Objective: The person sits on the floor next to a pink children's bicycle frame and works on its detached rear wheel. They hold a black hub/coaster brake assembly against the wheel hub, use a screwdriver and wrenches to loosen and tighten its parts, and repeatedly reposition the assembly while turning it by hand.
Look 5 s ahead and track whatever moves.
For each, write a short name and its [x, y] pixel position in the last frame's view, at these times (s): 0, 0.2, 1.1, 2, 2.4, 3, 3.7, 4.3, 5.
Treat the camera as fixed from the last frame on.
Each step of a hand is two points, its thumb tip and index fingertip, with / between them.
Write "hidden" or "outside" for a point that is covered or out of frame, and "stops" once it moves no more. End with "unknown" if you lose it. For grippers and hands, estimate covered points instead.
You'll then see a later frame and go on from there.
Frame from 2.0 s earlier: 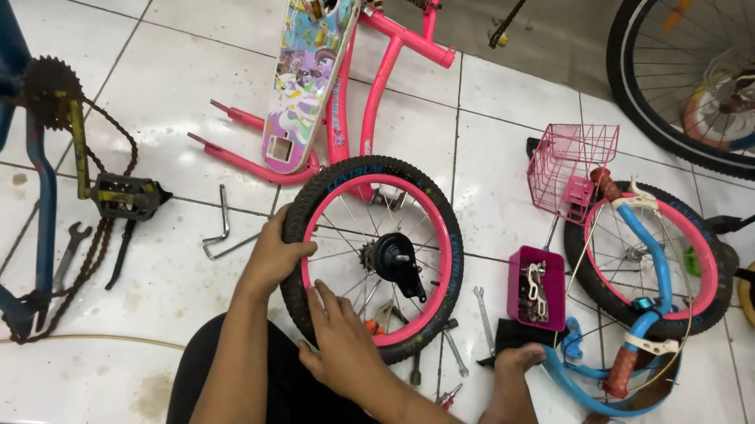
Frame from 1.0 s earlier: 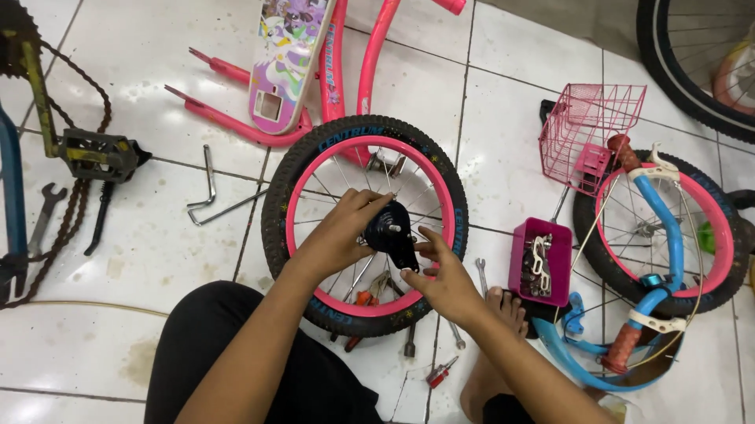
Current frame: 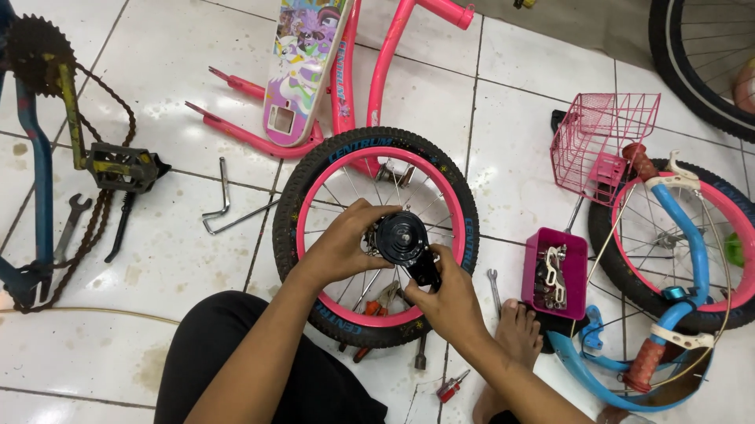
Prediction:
black round brake assembly: [402, 239] [416, 237] [417, 240] [454, 278] [435, 258] [439, 257] [453, 266] [456, 266] [450, 271]
small red-handled screwdriver: [451, 387] [451, 387] [451, 387] [468, 349] [567, 320] [525, 317] [532, 310] [531, 306] [514, 306]
left hand: [386, 273]/[398, 212] [409, 273]/[412, 209] [430, 273]/[430, 200] [461, 316]/[448, 222] [460, 291]/[409, 198] [452, 283]/[446, 226] [471, 307]/[463, 234] [460, 276]/[458, 220] [467, 299]/[444, 207]
right hand: [413, 280]/[428, 249] [421, 281]/[434, 245] [468, 266]/[455, 248] [468, 362]/[466, 349] [561, 340]/[565, 317] [534, 327]/[529, 309] [532, 331]/[537, 303] [533, 327]/[540, 302] [536, 316]/[525, 298]

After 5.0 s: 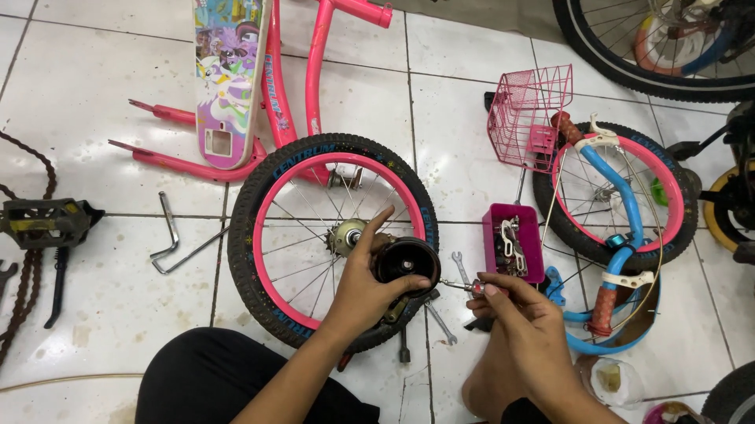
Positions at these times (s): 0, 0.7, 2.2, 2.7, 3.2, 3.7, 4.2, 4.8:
black round brake assembly: [407, 267] [398, 259] [393, 257] [394, 267] [392, 268] [396, 276] [391, 272] [386, 264]
small red-handled screwdriver: [472, 287] [479, 289] [462, 283] [450, 300] [444, 298] [453, 311] [433, 297] [426, 284]
left hand: [427, 290]/[391, 207] [404, 264]/[402, 246] [408, 273]/[401, 246] [415, 290]/[402, 258] [411, 289]/[401, 255] [417, 300]/[407, 262] [412, 295]/[402, 261] [405, 281]/[395, 252]
right hand: [492, 293]/[481, 278] [495, 291]/[482, 284] [468, 304]/[464, 283] [466, 322]/[458, 290] [457, 323]/[452, 290] [443, 319]/[453, 321] [459, 331]/[438, 297] [458, 319]/[431, 280]

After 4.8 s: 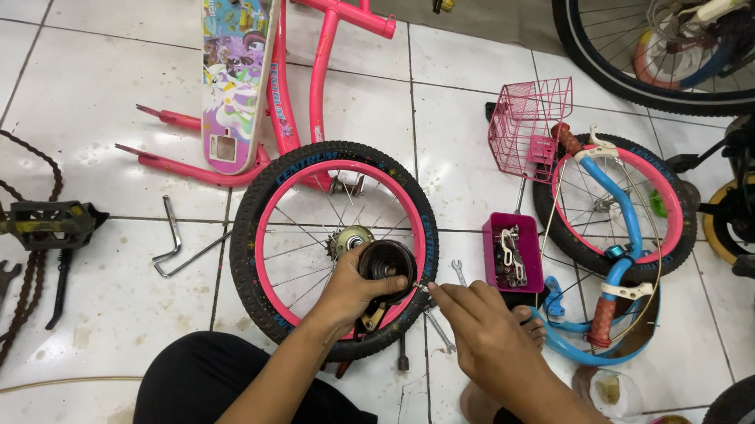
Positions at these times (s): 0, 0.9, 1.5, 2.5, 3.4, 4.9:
black round brake assembly: [387, 270] [385, 265] [384, 263] [381, 261] [379, 258] [376, 257]
small red-handled screwdriver: [426, 289] [437, 281] [454, 284] [437, 277] [441, 273] [449, 271]
left hand: [405, 287]/[396, 258] [404, 278]/[396, 257] [402, 276]/[392, 253] [399, 273]/[390, 251] [397, 268]/[387, 248] [393, 264]/[385, 246]
right hand: [458, 325]/[431, 286] [448, 308]/[439, 287] [447, 301]/[458, 270] [454, 298]/[442, 276] [454, 290]/[444, 273] [459, 294]/[462, 263]

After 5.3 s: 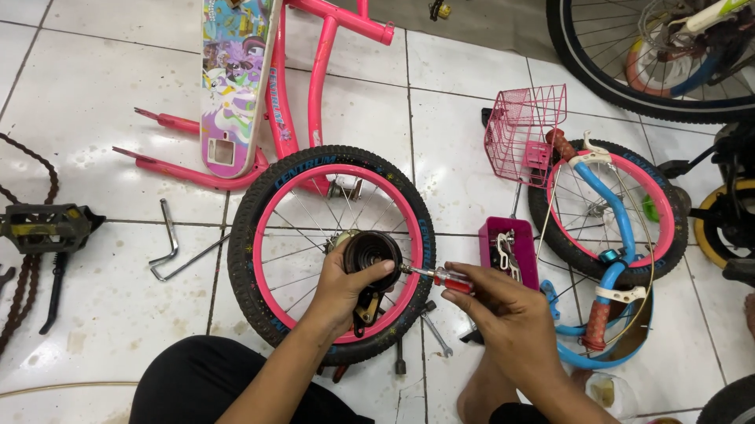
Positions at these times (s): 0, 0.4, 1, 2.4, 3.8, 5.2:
black round brake assembly: [372, 260] [373, 262] [376, 262] [382, 268] [318, 233] [315, 227]
small red-handled screwdriver: [441, 277] [441, 281] [448, 275] [440, 305] [426, 297] [365, 282]
left hand: [388, 267]/[379, 247] [390, 269]/[380, 250] [392, 270]/[385, 251] [397, 277]/[390, 260] [344, 241]/[325, 223] [335, 235]/[315, 218]
right hand: [450, 299]/[450, 268] [447, 301]/[442, 274] [455, 296]/[458, 263] [436, 319]/[417, 288] [436, 304]/[423, 295] [378, 284]/[368, 284]

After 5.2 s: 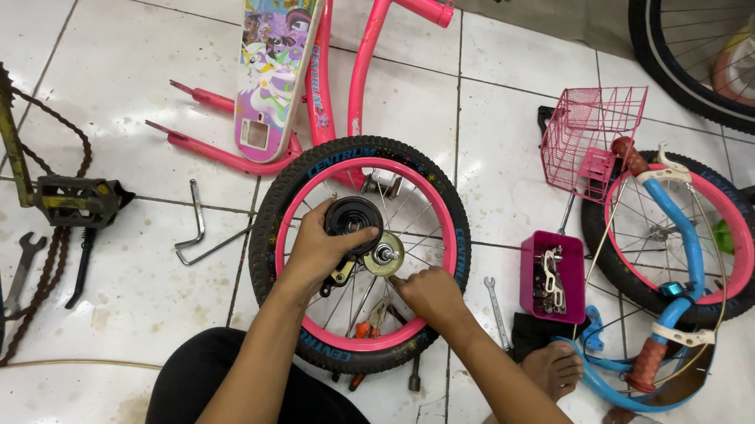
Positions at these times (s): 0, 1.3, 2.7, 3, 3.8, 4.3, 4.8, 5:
black round brake assembly: [353, 225] [373, 229] [456, 338] [449, 341] [426, 299] stops
small red-handled screwdriver: [396, 281] [484, 281] hidden hidden [512, 334] [489, 342] [481, 338] [464, 328]
left hand: [374, 236]/[353, 215] [403, 244]/[382, 217] [432, 318]/[466, 309] [442, 309]/[478, 345] [449, 323]/[462, 274] [447, 328]/[462, 265] stops
right hand: [410, 286]/[400, 284] [467, 276]/[469, 271] [481, 335]/[475, 309] [474, 343]/[457, 312] [496, 344]/[485, 320] [483, 357]/[474, 327] [483, 360]/[471, 333] [480, 360]/[463, 333]

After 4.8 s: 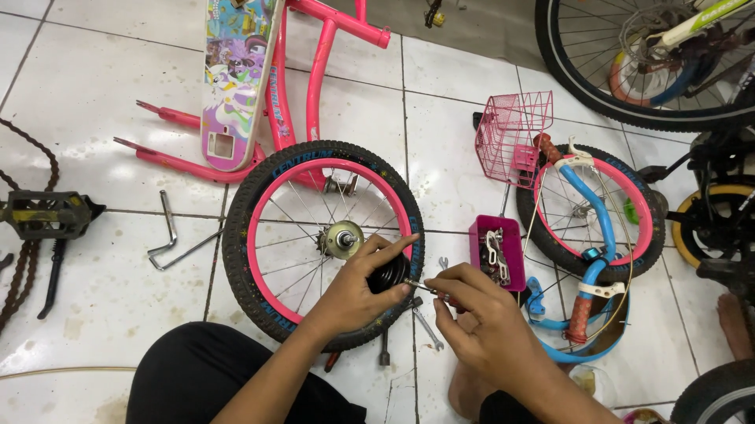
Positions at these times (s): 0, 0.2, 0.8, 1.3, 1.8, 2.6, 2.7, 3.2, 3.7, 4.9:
black round brake assembly: [388, 272] [388, 274] [390, 278] [397, 286] [398, 288] [403, 288] [401, 293] [390, 287] [382, 267] [378, 257]
small red-handled screwdriver: [435, 292] [421, 286] [431, 299] [423, 292] [427, 289] [430, 285] [423, 296] [436, 308] [454, 276] [439, 279]
left hand: [409, 290]/[418, 238] [407, 290]/[418, 238] [408, 294]/[422, 251] [418, 305]/[429, 261] [414, 304]/[429, 269] [413, 305]/[427, 275] [424, 307]/[433, 294] [403, 292]/[429, 254] [399, 280]/[406, 237] [404, 280]/[389, 235]
right hand: [438, 310]/[426, 289] [437, 312]/[420, 290] [433, 306]/[419, 294] [426, 297]/[418, 285] [417, 304]/[419, 283] [427, 293]/[417, 275] [426, 298]/[424, 298] [455, 329]/[422, 320] [445, 286]/[439, 261] [436, 291]/[432, 268]

